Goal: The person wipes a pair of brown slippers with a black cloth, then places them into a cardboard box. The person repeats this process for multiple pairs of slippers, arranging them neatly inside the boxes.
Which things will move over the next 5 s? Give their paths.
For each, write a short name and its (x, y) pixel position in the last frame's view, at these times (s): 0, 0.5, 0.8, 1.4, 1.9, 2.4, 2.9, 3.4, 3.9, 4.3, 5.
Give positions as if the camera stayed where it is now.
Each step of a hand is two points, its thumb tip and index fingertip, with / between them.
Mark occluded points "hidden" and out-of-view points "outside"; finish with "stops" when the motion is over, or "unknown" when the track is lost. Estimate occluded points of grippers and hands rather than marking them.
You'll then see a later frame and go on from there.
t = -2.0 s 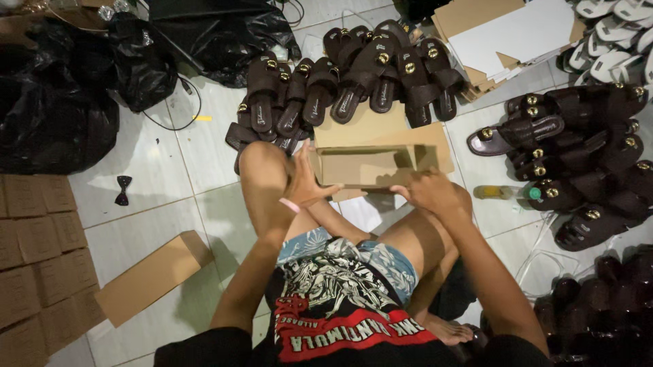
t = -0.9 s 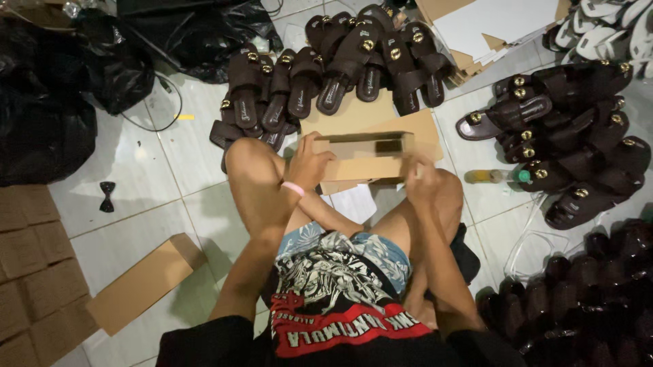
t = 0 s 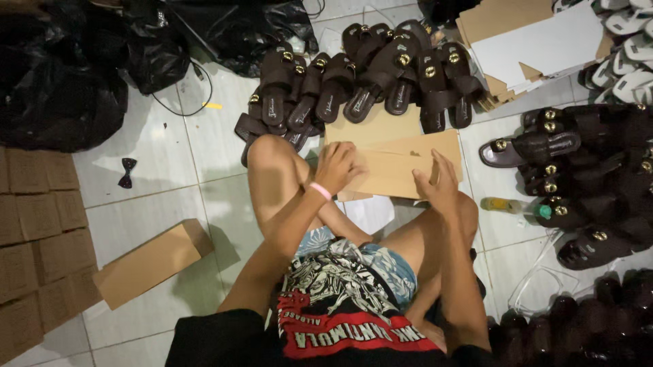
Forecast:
brown cardboard shoe box: (388, 171) (386, 162) (393, 165) (386, 158) (394, 155) stops
brown slipper with gold ornament: (295, 87) (295, 87) (295, 87) (304, 79) (316, 123) (380, 167) (381, 169) (386, 197) (385, 198) (386, 197) (406, 173)
brown slipper with gold ornament: (276, 87) (276, 87) (276, 87) (277, 80) (284, 112) (323, 223) (331, 237) stops
left hand: (363, 169)/(356, 156) (317, 132)/(335, 127) (336, 125)/(344, 117) (304, 85)/(297, 69) (305, 171)/(299, 163) (327, 275)/(334, 248) (319, 175)/(307, 156) (344, 186)/(338, 157) (335, 186)/(341, 162) (335, 190)/(350, 166) (331, 221)/(322, 180)
right hand: (417, 173)/(435, 155) (433, 186)/(450, 192) (420, 202)/(438, 189) (414, 196)/(421, 185) (361, 200)/(374, 174) (396, 197)/(420, 165) (411, 203)/(442, 165) (412, 197)/(399, 195) (407, 215)/(413, 171) (409, 215)/(414, 172) (435, 183)/(435, 154)

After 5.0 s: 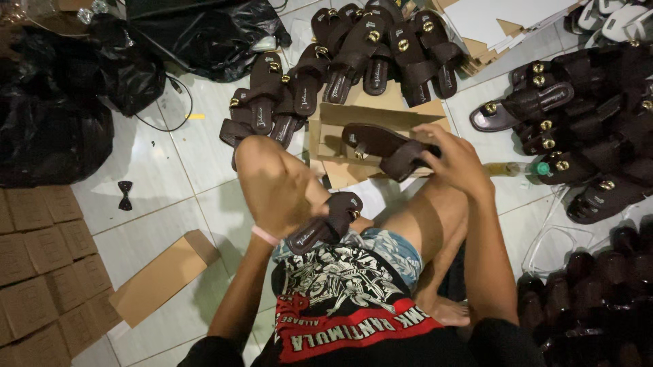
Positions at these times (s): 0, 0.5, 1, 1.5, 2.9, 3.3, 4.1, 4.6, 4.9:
brown slipper with gold ornament: (390, 150) (361, 141) (362, 141) (362, 141) hidden hidden hidden hidden hidden
brown slipper with gold ornament: (324, 223) (339, 214) (383, 177) (379, 178) (382, 136) (377, 141) (366, 141) stops
left hand: (326, 211)/(311, 172) (315, 230)/(317, 212) (334, 201)/(349, 178) (341, 200)/(352, 172) (339, 149)/(351, 117) (332, 152)/(343, 127) (319, 153)/(325, 133) (329, 157)/(328, 127) (334, 157)/(328, 128)
right hand: (423, 156)/(419, 126) (388, 149)/(386, 126) (430, 169)/(428, 153) (449, 148)/(438, 133) (414, 142)/(425, 121) (407, 149)/(410, 139) (421, 165)/(414, 143) (410, 164)/(409, 140) (402, 163)/(407, 140)

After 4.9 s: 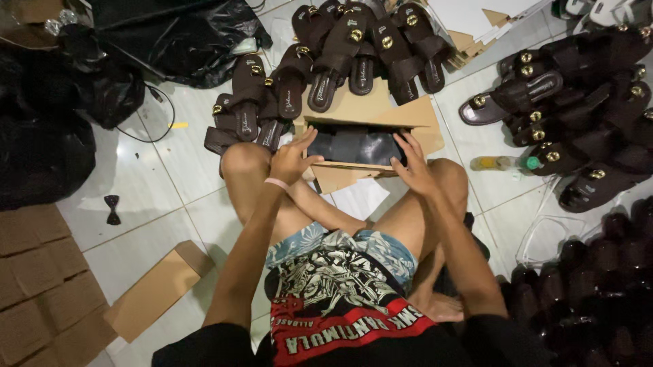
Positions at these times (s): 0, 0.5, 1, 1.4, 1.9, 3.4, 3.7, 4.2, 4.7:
brown cardboard shoe box: (354, 146) (349, 146) (354, 145) (354, 143) (357, 144) (139, 199) (138, 247) stops
brown cardboard shoe box: hidden hidden (415, 125) (415, 125) (415, 125) (415, 125) (415, 125) (371, 140) (369, 151)
left hand: (322, 160)/(314, 130) (321, 161)/(311, 125) (322, 160)/(290, 118) (328, 167)/(333, 152) (330, 170)/(338, 159) (144, 211)/(131, 176) (147, 229)/(136, 215) (350, 169)/(361, 166) (334, 195)/(325, 165)
right hand: (392, 161)/(396, 138) (344, 132)/(355, 101) (354, 162)/(342, 137) (379, 166)/(361, 146) (393, 171)/(375, 157) (427, 153)/(430, 147) (417, 154)/(419, 149) (405, 167)/(405, 164) (401, 176)/(412, 170)

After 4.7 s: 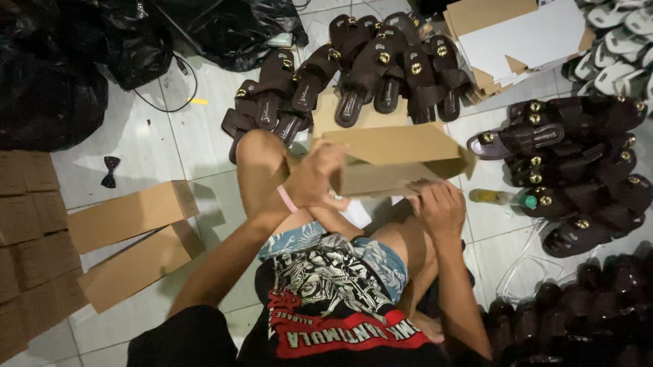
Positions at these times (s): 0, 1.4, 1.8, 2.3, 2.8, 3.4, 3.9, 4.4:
brown cardboard shoe box: (393, 163) (377, 167) (380, 171) (382, 171) (384, 159) (395, 153) stops
left hand: (344, 200)/(342, 169) (337, 166)/(349, 165) (341, 164)/(348, 152) (351, 167)/(344, 159) (323, 128)/(324, 115) (313, 102)/(305, 98) (314, 107)/(291, 86) (321, 101)/(316, 76)
right hand: (409, 194)/(421, 190) (409, 181)/(412, 170) (408, 179)/(404, 174) (404, 179)/(421, 159) (416, 195)/(437, 191) (412, 197)/(420, 189) stops

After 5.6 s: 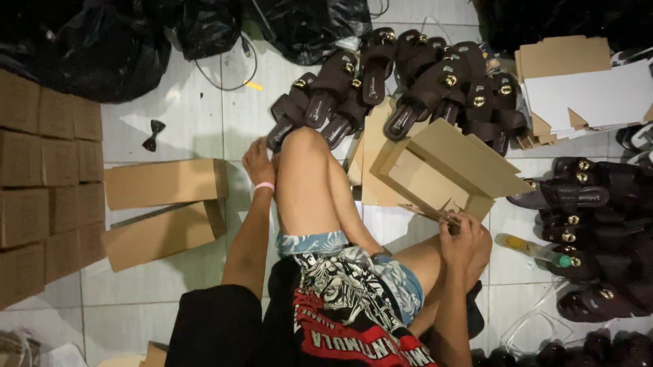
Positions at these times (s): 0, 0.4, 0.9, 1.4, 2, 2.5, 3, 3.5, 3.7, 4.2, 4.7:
brown cardboard shoe box: (441, 178) (445, 178) (443, 174) (445, 172) (451, 171) (464, 179) stops
brown slipper with gold ornament: (377, 66) (377, 66) (377, 66) (377, 54) (372, 37) (383, 114) (385, 194) (360, 260) stops
brown slipper with gold ornament: (290, 110) (292, 100) (278, 94) (422, 62) (422, 62) (408, 170) (448, 197) (448, 218) (438, 236) (450, 222) (431, 226)
left hand: (275, 148)/(263, 130) (289, 117)/(259, 87) (272, 103)/(263, 93) (386, 83)/(376, 66) (374, 69)/(367, 50) (380, 153)/(381, 133) (374, 233)/(373, 210) (356, 243)/(356, 208) (404, 219)/(410, 217) (425, 216)/(439, 213) (403, 225)/(401, 219)
right hand: (441, 221)/(451, 217) (442, 223)/(452, 217) (439, 225)/(450, 218) (438, 227)/(447, 220) (436, 227)/(448, 216) (430, 227)/(436, 208) (433, 241)/(455, 224) (451, 257)/(493, 227) (448, 258)/(486, 227) (444, 254)/(493, 228) (439, 260)/(484, 230)

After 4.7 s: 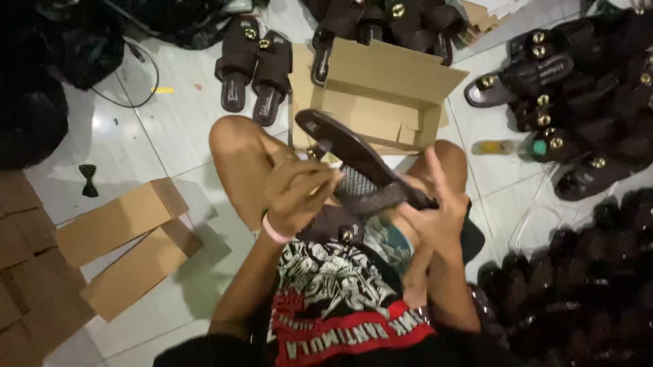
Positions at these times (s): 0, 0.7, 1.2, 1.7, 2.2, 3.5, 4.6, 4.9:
brown slipper with gold ornament: (329, 227) (329, 227) (329, 227) (329, 227) (329, 227) (329, 227) (292, 176) (290, 178)
brown slipper with gold ornament: (362, 165) (344, 172) (347, 175) (327, 160) (324, 156) (352, 141) (262, 169) (262, 169)
left hand: (341, 174)/(333, 169) (347, 166)/(346, 153) (338, 168)/(324, 142) (297, 143)/(312, 117) (302, 134)/(320, 104) (342, 164)/(335, 144) (276, 199)/(264, 171) (280, 199)/(266, 172)
right hand: (400, 194)/(431, 146) (368, 201)/(394, 164) (373, 205)/(399, 166) (432, 198)/(455, 181) (434, 204)/(449, 189) (400, 168)/(406, 140) (285, 164)/(274, 147) (281, 165)/(271, 151)

